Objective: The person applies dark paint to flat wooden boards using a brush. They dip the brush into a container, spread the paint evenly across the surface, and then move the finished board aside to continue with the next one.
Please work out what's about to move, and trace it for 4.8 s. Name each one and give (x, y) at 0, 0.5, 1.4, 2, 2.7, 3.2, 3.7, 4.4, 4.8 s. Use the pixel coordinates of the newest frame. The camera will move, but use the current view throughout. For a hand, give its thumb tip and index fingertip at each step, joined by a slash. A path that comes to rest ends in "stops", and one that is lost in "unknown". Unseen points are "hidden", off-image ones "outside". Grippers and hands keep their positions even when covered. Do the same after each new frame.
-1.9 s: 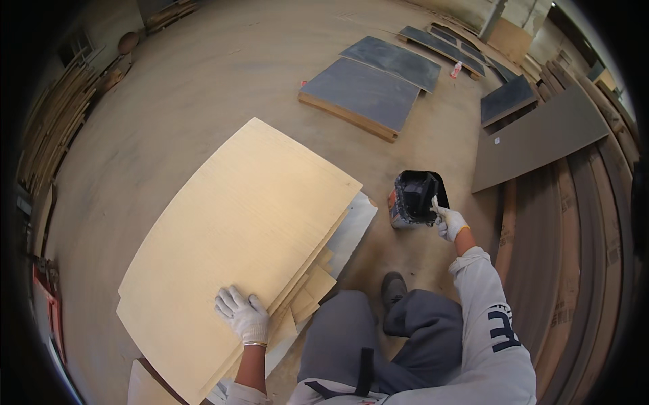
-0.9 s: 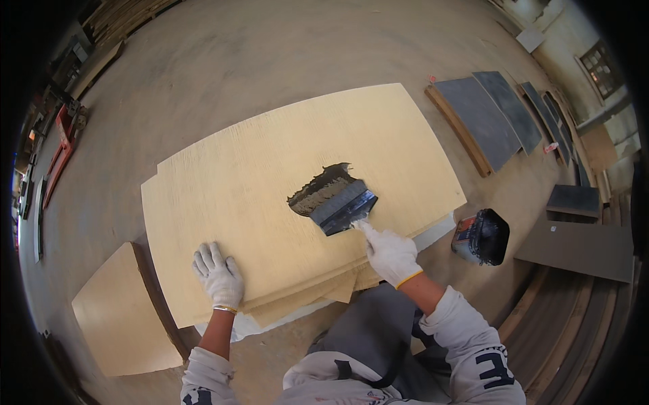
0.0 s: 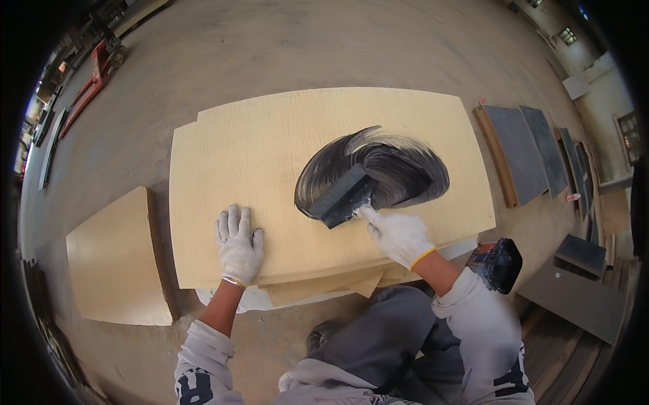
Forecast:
wide paint brush with wooden handle: (350, 201) (275, 162) (300, 187) (237, 143) (268, 125) (212, 130) (208, 133) (222, 126) (236, 113)
left hand: (255, 235)/(244, 210) (207, 241)/(187, 229) (214, 250)/(195, 233) (214, 255)/(196, 236) stops
right hand: (373, 227)/(363, 211) (298, 174)/(292, 169) (328, 206)/(319, 192) (261, 146)/(251, 144) (289, 123)/(284, 120) (234, 127)/(225, 126) (227, 124)/(217, 124) (236, 126)/(236, 123) (235, 129)/(243, 123)

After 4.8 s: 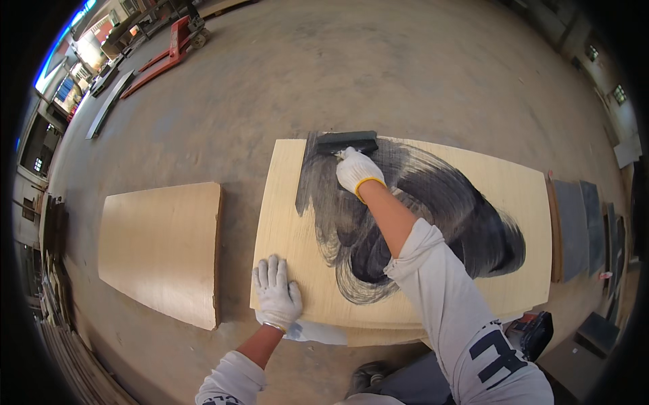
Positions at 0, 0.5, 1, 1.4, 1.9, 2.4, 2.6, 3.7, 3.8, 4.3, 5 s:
wide paint brush with wooden handle: (345, 148) (343, 148) (356, 163) (375, 165) (446, 158) (486, 171) (499, 175) (528, 180) (529, 179) (532, 188) (478, 188)
left hand: (294, 286)/(281, 263) (289, 287)/(277, 263) (284, 289)/(272, 266) (280, 292)/(268, 268) (282, 289)/(271, 264) (273, 286)/(262, 263) (271, 286)/(260, 263) (266, 284)/(252, 261) (268, 283)/(254, 262) (274, 281)/(260, 259) (267, 287)/(257, 265)
right hand: (343, 164)/(348, 159) (341, 168)/(344, 161) (356, 177)/(362, 173) (378, 179)/(380, 175) (443, 170)/(443, 170) (497, 190)/(494, 181) (503, 190)/(502, 184) (538, 192)/(534, 188) (538, 192)/(534, 185) (541, 203)/(537, 194) (490, 207)/(487, 201)

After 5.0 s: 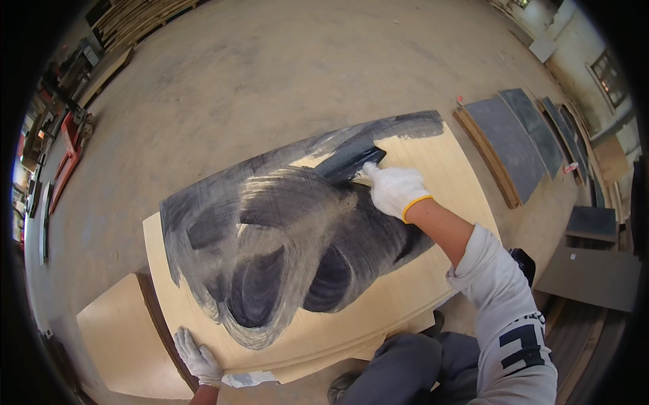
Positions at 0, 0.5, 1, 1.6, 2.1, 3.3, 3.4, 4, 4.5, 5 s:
wide paint brush with wooden handle: (356, 166) (358, 144) (347, 166) (271, 208) (287, 195) (201, 316) (190, 289) (193, 294) (215, 338) (212, 337)
left hand: (201, 347)/(185, 331) (208, 343)/(190, 326) (212, 343)/(192, 325) (211, 345)/(192, 329) (215, 338)/(194, 321) (208, 360)/(199, 358) (238, 368)/(229, 365) (394, 349)/(391, 345) (420, 302)/(420, 297) (437, 287)/(438, 279)
right hand: (379, 183)/(376, 174) (372, 159)/(370, 153) (359, 183)/(362, 176) (298, 212)/(292, 205) (314, 206)/(302, 192) (219, 307)/(213, 304) (207, 284)/(202, 279) (208, 288)/(201, 280) (230, 329)/(223, 322) (235, 338)/(225, 328)

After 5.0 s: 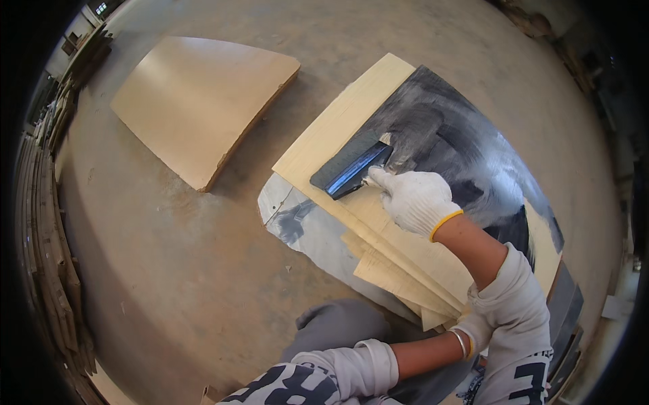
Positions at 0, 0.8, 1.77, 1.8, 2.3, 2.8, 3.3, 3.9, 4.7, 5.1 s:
wide paint brush with wooden handle: (361, 171) (390, 196) (451, 215) (455, 214) (392, 183) (383, 181) (395, 204) (374, 184) (418, 218) (412, 194)
left hand: (494, 322)/(496, 319) (483, 338)/(481, 333) (481, 345)/(477, 341) (481, 344)/(477, 341) (490, 356)/(485, 346) (489, 349)/(487, 342) stops
right hand: (391, 196)/(381, 180) (424, 217)/(412, 199) (477, 212)/(466, 202) (483, 210)/(473, 199) (410, 173)/(417, 158) (402, 173)/(409, 159) (413, 196)/(417, 179) (391, 174)/(398, 160) (438, 211)/(445, 198) (431, 187)/(438, 175)

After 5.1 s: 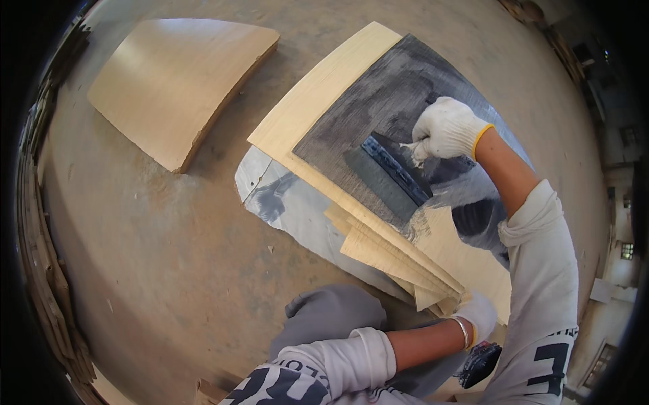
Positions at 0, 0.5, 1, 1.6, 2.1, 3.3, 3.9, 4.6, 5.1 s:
wide paint brush with wooden handle: (400, 164) (404, 170) (433, 217) (445, 214) (440, 204) (430, 213) (506, 289) (493, 280) (488, 272)
left hand: (481, 326)/(479, 322) (482, 331)/(477, 322) (477, 329)/(475, 325) (436, 203)/(426, 181) (456, 195)/(461, 182) (455, 190)/(447, 183) (522, 279)/(520, 274) (512, 265)/(508, 259) (509, 256)/(505, 248)
right hand: (420, 157)/(427, 145) (424, 159)/(430, 146) (452, 218)/(458, 202) (455, 198)/(452, 178) (513, 246)/(531, 220) (471, 378)/(491, 364) (463, 386)/(482, 375) (468, 389)/(486, 375) (467, 390)/(488, 375)

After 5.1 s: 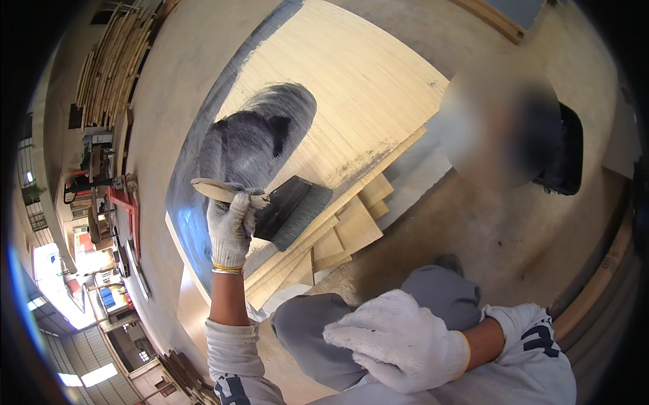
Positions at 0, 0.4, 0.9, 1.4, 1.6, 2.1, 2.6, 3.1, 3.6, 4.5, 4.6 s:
wide paint brush with wooden handle: (276, 205) (385, 93) (390, 91) (390, 87) (391, 80) (368, 91) (344, 114) (336, 135) (241, 234) (278, 184) (299, 146)
left hand: (245, 187)/(244, 188) (362, 63)/(355, 64) (366, 57)/(360, 63) (368, 52)/(360, 58) (369, 45)/(363, 51) (356, 54)/(350, 57) (328, 82)/(324, 86) (317, 104)/(313, 108) (217, 220)/(216, 218) (253, 163)/(255, 165) (271, 121)/(273, 123)
right hand: (361, 354)/(330, 333) (361, 353)/(328, 331) (393, 346)/(372, 317) (404, 324)/(391, 278) (418, 324)/(408, 279) (424, 324)/(418, 283) (422, 320)/(423, 266) (426, 319)/(423, 262) (438, 315)/(432, 253) (420, 316)/(418, 252) (422, 314)/(423, 250)

